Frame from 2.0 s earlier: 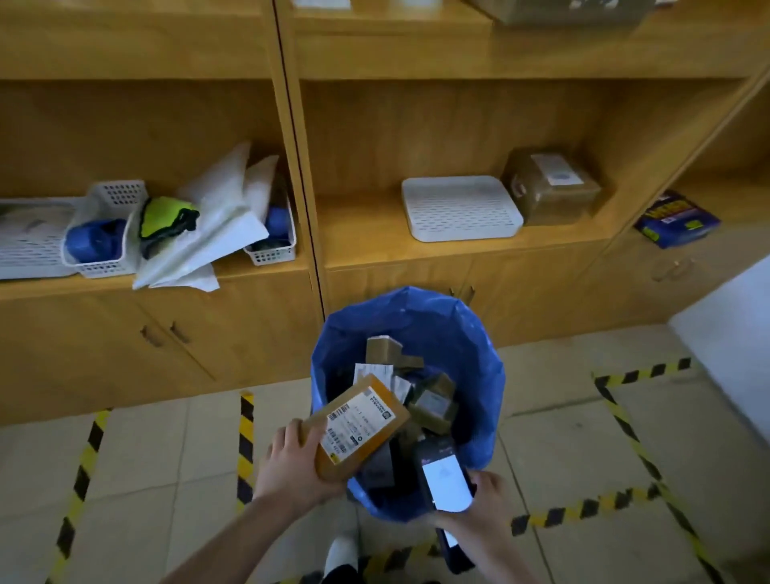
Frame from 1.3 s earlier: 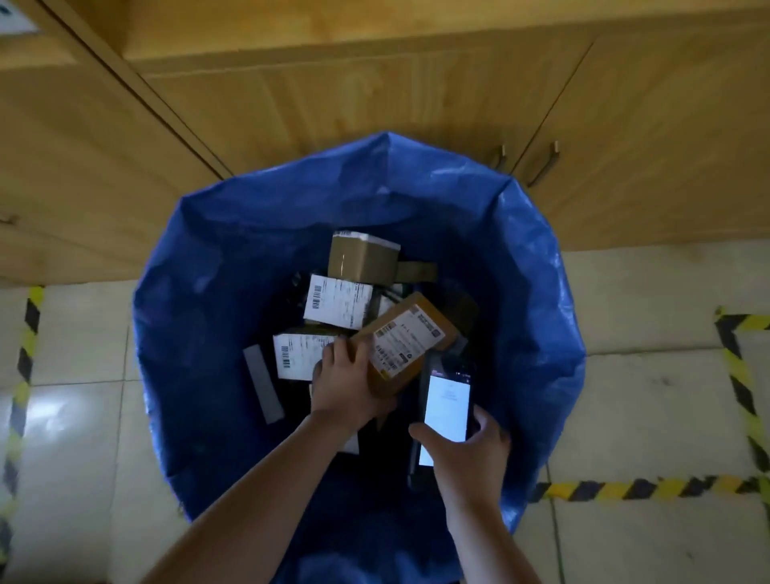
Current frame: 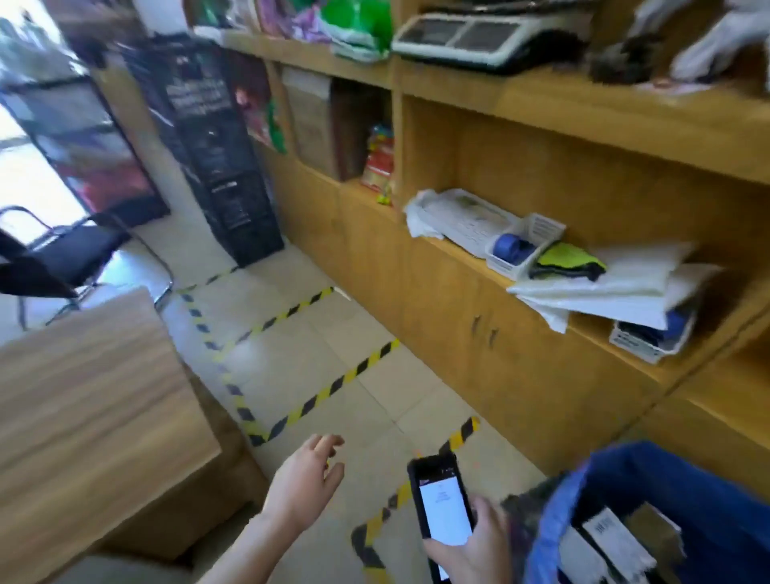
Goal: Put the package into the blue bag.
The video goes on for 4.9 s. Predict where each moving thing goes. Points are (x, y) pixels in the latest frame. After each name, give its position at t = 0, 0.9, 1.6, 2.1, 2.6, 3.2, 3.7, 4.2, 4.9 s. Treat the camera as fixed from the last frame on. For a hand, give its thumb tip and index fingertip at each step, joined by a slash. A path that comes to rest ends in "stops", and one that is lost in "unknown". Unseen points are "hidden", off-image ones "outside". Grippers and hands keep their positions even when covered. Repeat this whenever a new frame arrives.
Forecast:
black handheld phone scanner: (443, 512) outside outside outside outside outside outside outside (128, 528)
small box with full white label: hidden outside outside outside outside outside outside outside (47, 429)
left hand: (341, 459)/(345, 441) outside outside outside outside outside outside outside (17, 470)/(58, 402)
right hand: (425, 545)/(452, 508) outside outside outside outside outside outside outside (89, 553)/(161, 503)

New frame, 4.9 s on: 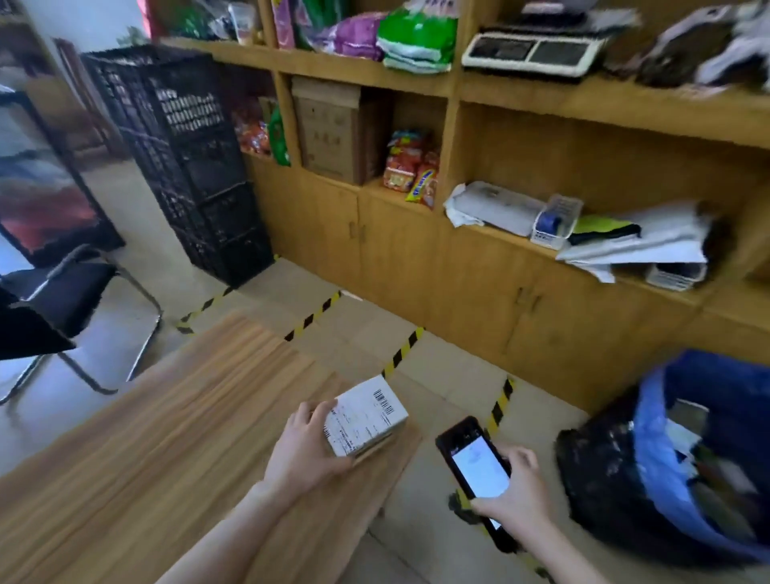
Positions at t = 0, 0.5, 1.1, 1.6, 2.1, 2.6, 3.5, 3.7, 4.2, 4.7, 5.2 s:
black handheld phone scanner: (481, 477) outside outside outside outside outside (589, 419) (484, 465) outside outside outside
small box with full white label: (365, 418) (681, 482) outside (733, 477) (722, 497) (708, 485) stops
left hand: (356, 457)/(335, 400) (690, 514)/(659, 442) outside/(768, 423) (740, 482)/(726, 451) (724, 493)/(719, 468) (734, 447)/(732, 431) (480, 453)/(461, 429) outside/(327, 565) outside outside outside
right hand: (466, 502)/(492, 454) outside outside outside (766, 501)/outside outside (591, 440)/(590, 398) (492, 504)/(479, 440) outside outside outside

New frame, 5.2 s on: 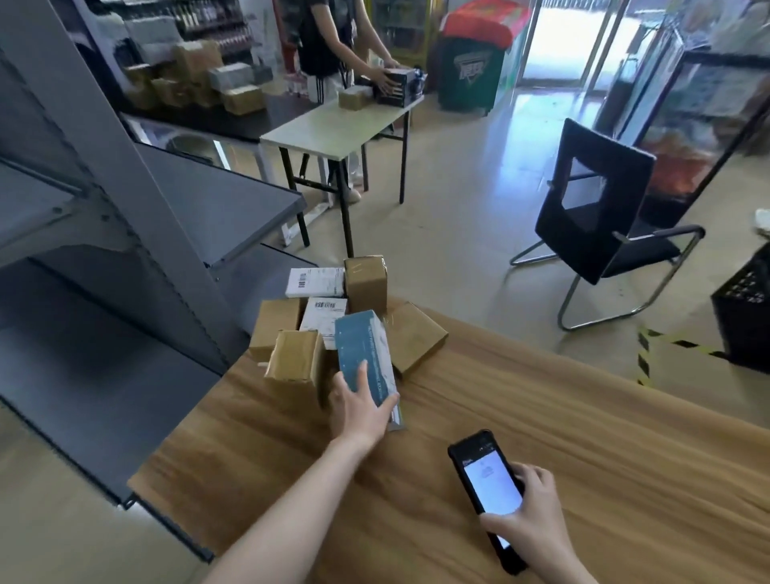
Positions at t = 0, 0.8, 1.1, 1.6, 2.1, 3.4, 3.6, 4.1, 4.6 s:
black handheld phone scanner: (492, 491) (455, 488) (452, 482) (477, 460) (588, 565) hidden hidden hidden hidden
blue and white carton: (367, 364) (360, 445) (364, 431) (377, 433) (430, 472) hidden hidden hidden hidden
left hand: (394, 389)/(360, 359) (327, 453)/(326, 412) (348, 491)/(333, 423) (323, 459)/(351, 401) (377, 484)/(420, 436) unknown
right hand: (480, 520)/(504, 466) (438, 516)/(465, 462) (444, 519)/(462, 450) (493, 502)/(481, 421) outside/(600, 516) unknown

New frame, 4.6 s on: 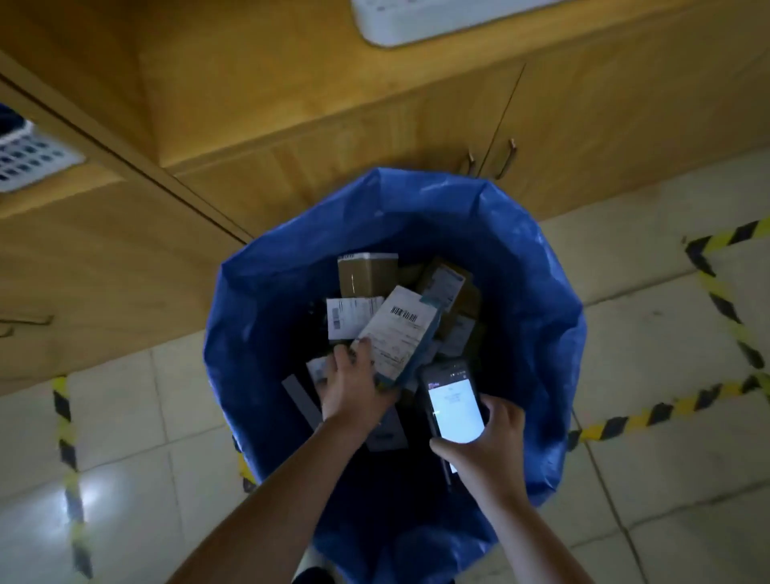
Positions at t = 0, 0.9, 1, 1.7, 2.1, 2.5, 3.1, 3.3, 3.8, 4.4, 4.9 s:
black handheld phone scanner: (455, 417) (340, 521) outside hidden hidden hidden hidden hidden hidden hidden hidden
blue and white carton: (395, 336) (412, 329) stops
left hand: (402, 387)/(365, 341) (211, 466)/(196, 426) (74, 576)/(57, 531) unknown
right hand: (438, 445)/(469, 400) outside/(358, 490) outside/(264, 571) unknown

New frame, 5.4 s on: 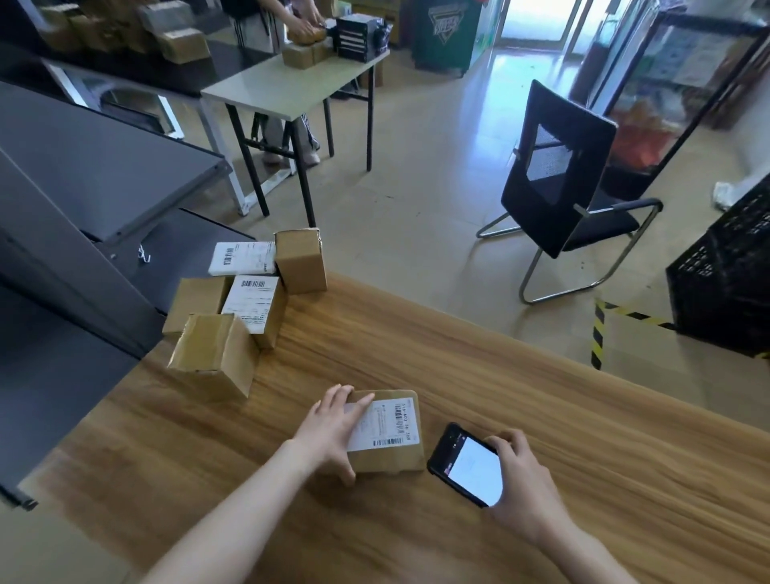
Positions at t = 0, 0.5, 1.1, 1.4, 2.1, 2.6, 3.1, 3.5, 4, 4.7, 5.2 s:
black handheld phone scanner: (474, 470) (500, 475) outside hidden hidden hidden hidden hidden hidden outside outside
flat brown cardboard box: (381, 431) (380, 436) outside outside hidden hidden hidden hidden hidden hidden hidden
left hand: (355, 477)/(370, 387) (348, 465)/(382, 382) outside/(620, 567) outside unknown
right hand: (476, 511)/(485, 435) (520, 505)/(509, 433) outside unknown

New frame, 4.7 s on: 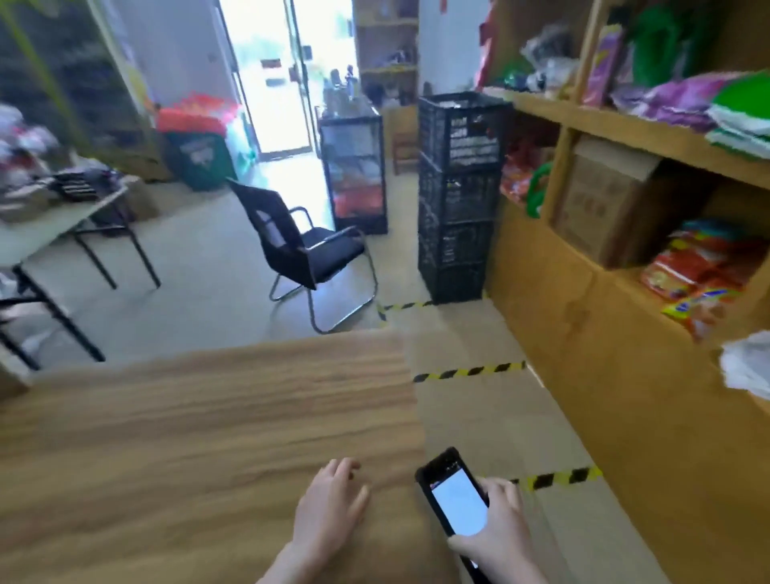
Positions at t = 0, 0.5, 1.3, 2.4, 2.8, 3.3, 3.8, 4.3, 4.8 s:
black handheld phone scanner: (458, 506) (249, 465) (26, 484) (57, 485) (68, 482) (69, 475) (95, 471) (159, 470) (242, 457)
taped brown cardboard box: outside outside outside outside outside outside outside (8, 481) (135, 424)
left hand: (368, 484)/(360, 463) (111, 542)/(96, 531) outside outside outside outside outside outside/(14, 444) (124, 450)/(144, 390)
right hand: (448, 539)/(469, 487) (245, 492)/(254, 441) (13, 508)/(42, 457) (47, 509)/(70, 457) (57, 509)/(79, 454) (51, 504)/(86, 449) (98, 498)/(100, 441) (172, 482)/(161, 434) (238, 485)/(254, 425)

